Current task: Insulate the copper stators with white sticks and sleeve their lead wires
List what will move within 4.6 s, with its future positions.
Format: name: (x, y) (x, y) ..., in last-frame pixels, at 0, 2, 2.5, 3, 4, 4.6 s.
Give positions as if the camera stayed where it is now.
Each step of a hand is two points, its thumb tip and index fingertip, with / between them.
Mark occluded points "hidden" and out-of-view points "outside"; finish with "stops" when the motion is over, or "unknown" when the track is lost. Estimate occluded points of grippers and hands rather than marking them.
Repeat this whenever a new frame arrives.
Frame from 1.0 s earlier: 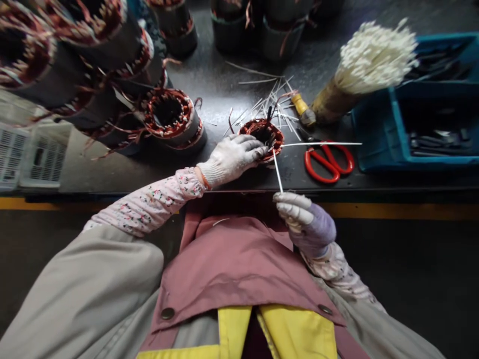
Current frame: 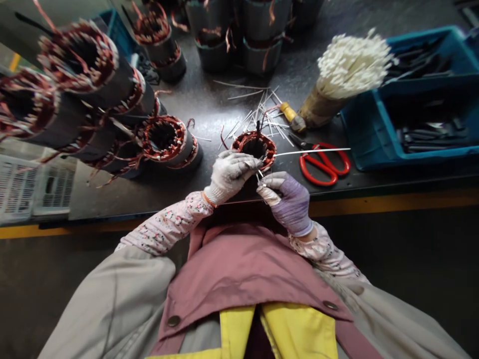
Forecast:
thin white stick: (313, 152) (301, 126) (297, 110) (294, 101) (284, 92) (284, 91)
thin white stick: (260, 177) (304, 172) (308, 152) (285, 148) (304, 126) (303, 127)
thin white stick: hidden hidden hidden (268, 178) (264, 192) (255, 154)
left hand: (259, 167)/(259, 167) (241, 178)/(250, 169) (245, 177)/(253, 166) (247, 175)/(253, 164) (249, 173)/(252, 159) (248, 167)/(249, 145)
right hand: (260, 184)/(260, 186) (358, 56)/(363, 60) unknown

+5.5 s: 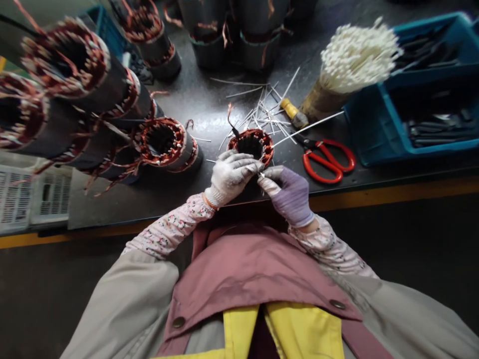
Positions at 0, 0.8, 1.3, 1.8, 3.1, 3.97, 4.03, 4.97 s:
copper-wound stator: (251, 150) (246, 153) (249, 159) (248, 158) (244, 154) (245, 147) (224, 151) (132, 130)
red-handled scissors: (323, 157) (323, 157) (317, 168) (294, 189) (299, 170) (299, 159) (290, 163) hidden
thin white stick: (286, 92) (292, 95) (276, 99) (276, 101) hidden hidden hidden hidden
thin white stick: (308, 127) (315, 148) (303, 134) (303, 135) hidden hidden hidden hidden
thin white stick: (260, 174) (253, 164) (285, 173) (266, 173) hidden hidden hidden hidden
left hand: (257, 171)/(261, 170) (249, 174)/(256, 171) (248, 177)/(253, 163) (248, 180)/(252, 166) (265, 179)/(266, 152) (257, 175)/(256, 135) (244, 173)/(241, 124) (185, 173)/(193, 163)
right hand: (259, 178)/(260, 182) (258, 122)/(260, 142) (314, 174)/(317, 152) (288, 189)/(283, 172) (289, 165)/(284, 148) (290, 158)/(289, 145) (287, 158)/(286, 143) unknown

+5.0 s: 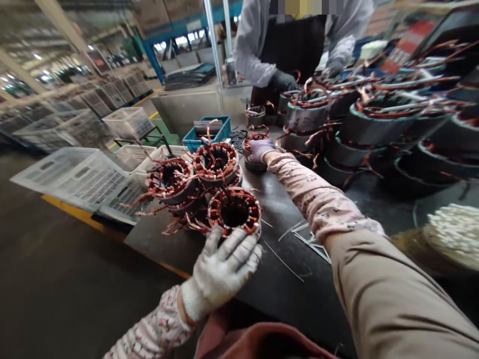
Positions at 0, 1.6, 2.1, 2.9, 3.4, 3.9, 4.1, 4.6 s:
copper-wound stator: hidden (314, 272) (312, 284) (314, 272) (316, 277) (315, 277) (318, 281) (317, 275)
thin white stick: hidden hidden hidden outside (313, 286) (318, 304) (321, 318) (322, 304)
left hand: (250, 259)/(261, 253) (311, 307)/(330, 298) (315, 343)/(312, 329) (305, 297)/(311, 282) (308, 294)/(312, 261) (314, 291)/(319, 284) (319, 300)/(322, 299) (317, 302)/(324, 290)

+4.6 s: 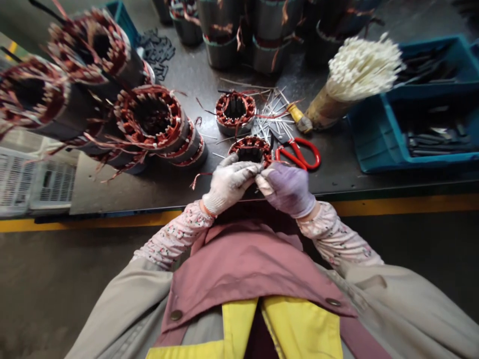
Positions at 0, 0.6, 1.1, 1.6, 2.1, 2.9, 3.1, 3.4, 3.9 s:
copper-wound stator: (250, 157) (253, 160) (253, 163) (258, 160) stops
thin white stick: (258, 177) (285, 198) (304, 183) (318, 159) (317, 155) (316, 159) (314, 158) (315, 159) (318, 161)
thin white stick: hidden hidden hidden (293, 156) (266, 198) (264, 195) (253, 171) (256, 172) (263, 187)
left hand: (256, 179)/(260, 169) (236, 171)/(250, 166) (238, 176)/(253, 173) (253, 180)/(262, 174) (254, 179)/(260, 161) (258, 178)/(256, 154) (257, 177)/(251, 151) (255, 177)/(252, 159) (261, 178)/(263, 178)
right hand: (259, 185)/(263, 186) (340, 102)/(334, 98) (363, 71)/(367, 68) (311, 185)/(310, 194) (281, 231)/(283, 233) (267, 214)/(265, 214) (259, 201)/(255, 200) (258, 201)/(254, 200) (261, 189)/(261, 192)

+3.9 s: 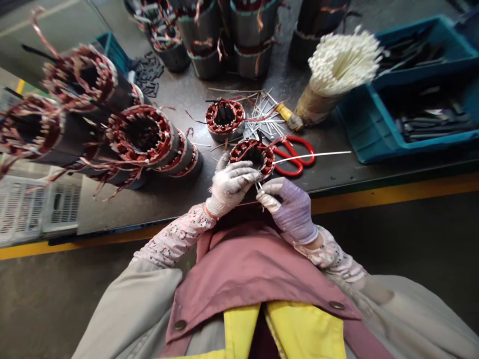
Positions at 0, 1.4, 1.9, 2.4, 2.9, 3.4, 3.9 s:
thin white stick: (312, 155) (301, 160) (306, 135) (293, 104) (288, 96) (287, 98) (286, 102)
thin white stick: (260, 187) (270, 183) (304, 174) (308, 136) (304, 128) (306, 127) (306, 132)
thin white stick: hidden hidden hidden (265, 186) (284, 186) (268, 198) (258, 166)
left hand: (257, 178)/(259, 179) (234, 177)/(245, 175) (238, 179)/(249, 178) (250, 181)/(257, 168) (252, 179)/(259, 168) (253, 179)/(258, 161) (253, 173)/(255, 153)
right hand: (258, 190)/(258, 192) (335, 87)/(336, 89) (387, 35)/(385, 39) (275, 184)/(283, 176) (306, 202)/(303, 199) (280, 232)/(275, 228) (257, 192)/(250, 189)

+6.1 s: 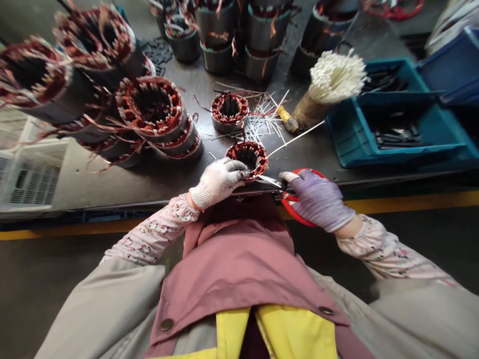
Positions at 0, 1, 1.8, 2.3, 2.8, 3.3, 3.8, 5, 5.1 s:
copper-wound stator: (247, 161) (248, 153) (243, 141) (129, 70) (131, 66) stops
copper-wound stator: (230, 113) (230, 113) (230, 113) (230, 113) (230, 112) (250, 155) (247, 156) (252, 150) (253, 150)
red-handled scissors: (292, 193) (296, 180) (299, 171) (296, 168) (299, 152) (309, 147) stops
left hand: (245, 180)/(248, 174) (237, 175)/(243, 174) (250, 172)/(254, 135) (158, 124)/(157, 76) (241, 128)/(241, 103) (240, 171)/(259, 159) (243, 177)/(245, 167) (251, 171)/(254, 161) (252, 171)/(254, 160)
right hand: (285, 194)/(281, 177) (289, 179)/(285, 166) (287, 171)/(283, 159) (286, 167)/(286, 154) (298, 156)/(300, 149) (267, 169)/(266, 153) (322, 121)/(320, 121) unknown

